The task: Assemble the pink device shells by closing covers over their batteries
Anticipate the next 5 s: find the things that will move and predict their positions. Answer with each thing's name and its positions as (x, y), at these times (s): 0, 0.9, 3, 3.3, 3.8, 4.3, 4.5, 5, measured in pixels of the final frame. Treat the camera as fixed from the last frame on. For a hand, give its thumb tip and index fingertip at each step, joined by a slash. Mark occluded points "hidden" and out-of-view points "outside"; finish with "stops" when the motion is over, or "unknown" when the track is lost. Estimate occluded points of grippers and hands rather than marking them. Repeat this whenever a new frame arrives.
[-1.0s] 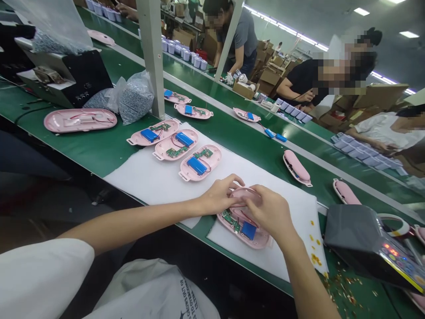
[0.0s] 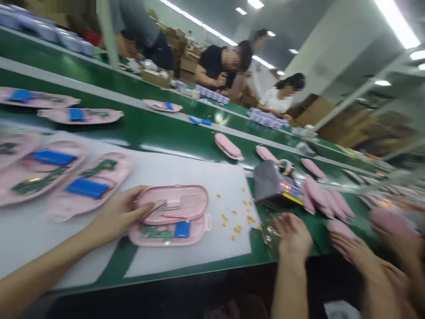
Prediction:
pink base shell with blue battery: (166, 233) (157, 238) hidden hidden hidden hidden hidden hidden
pink cover with wires: (173, 203) (151, 201) hidden hidden hidden hidden hidden hidden
pink base shell with blue battery: (81, 115) (81, 115) hidden hidden hidden hidden (185, 252) (181, 256)
pink cover with wires: hidden hidden hidden hidden hidden outside (230, 254) (196, 212)
left hand: (160, 205)/(159, 198) (141, 205)/(152, 197) unknown
right hand: (290, 212)/(287, 217) (149, 196)/(162, 193) unknown

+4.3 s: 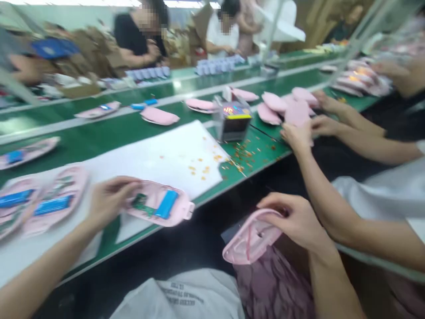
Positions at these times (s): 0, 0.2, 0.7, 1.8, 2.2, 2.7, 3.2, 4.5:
pink cover with wires: (252, 237) (181, 188) (148, 177) (118, 196) (123, 189) (128, 183) (132, 179) (121, 190)
right hand: (260, 218)/(259, 215) (162, 191)/(155, 187) (156, 166)/(159, 165) (115, 179)/(122, 177) (113, 177)/(124, 168) (164, 143)/(172, 141) (238, 124)/(237, 132) (115, 183)/(130, 180)

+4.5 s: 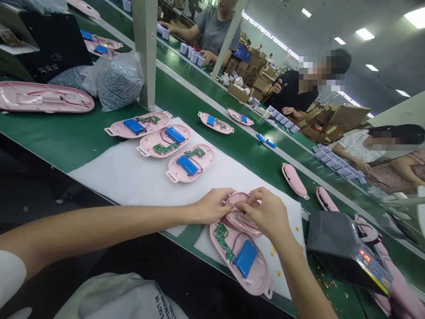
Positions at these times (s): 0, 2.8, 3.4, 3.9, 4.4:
pink base shell with blue battery: (216, 123) hidden hidden (254, 237) (242, 233)
pink cover with wires: hidden hidden hidden (287, 240) (247, 206)

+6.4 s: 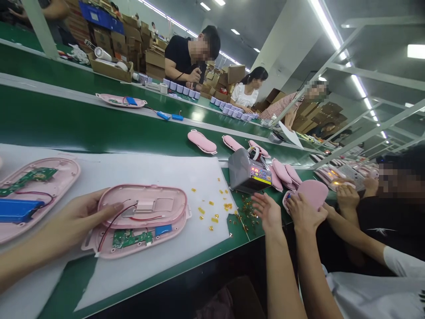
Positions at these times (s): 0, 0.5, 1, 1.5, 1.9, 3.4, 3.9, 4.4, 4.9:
pink base shell with blue battery: (139, 237) (144, 236) (120, 244) (120, 246) (119, 250) hidden hidden hidden hidden
pink cover with wires: (143, 205) (148, 204) (116, 208) (121, 207) (120, 219) hidden hidden hidden hidden
pink base shell with blue battery: (32, 198) (32, 198) (32, 198) (32, 198) (32, 198) hidden hidden (129, 214) (96, 224)
pink cover with wires: hidden hidden hidden hidden hidden hidden hidden (218, 270) (151, 225)
left hand: (129, 203)/(135, 197) (126, 205)/(134, 200) (104, 213)/(117, 208) (105, 214)/(113, 210) (101, 229)/(120, 219) unknown

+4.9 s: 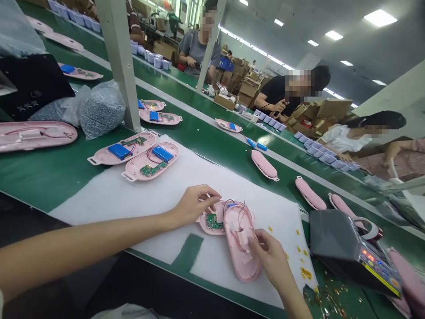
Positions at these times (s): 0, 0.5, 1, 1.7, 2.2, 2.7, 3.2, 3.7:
pink cover with wires: (242, 241) (235, 217) (231, 206) (220, 199) (219, 198) (218, 197) (217, 197) (215, 195)
right hand: (254, 234)/(253, 239) (250, 207)/(245, 204) (246, 199)/(244, 197) (219, 192)/(223, 196) (401, 304)/(356, 285) unknown

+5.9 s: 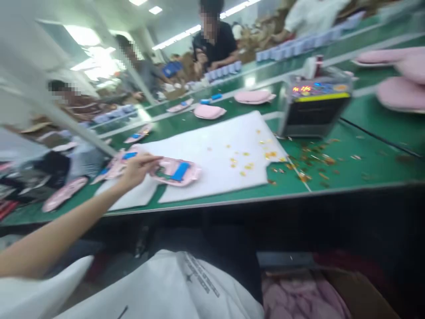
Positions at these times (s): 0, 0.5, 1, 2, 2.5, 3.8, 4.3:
pink base shell with blue battery: (175, 172) (168, 175) (161, 173) (155, 175) stops
pink cover with wires: hidden hidden (191, 191) (132, 154) (134, 152) hidden hidden
left hand: (153, 159)/(154, 159) (146, 159)/(146, 161) (140, 153)/(142, 155) (127, 154)/(130, 155) (129, 152)/(128, 147) unknown

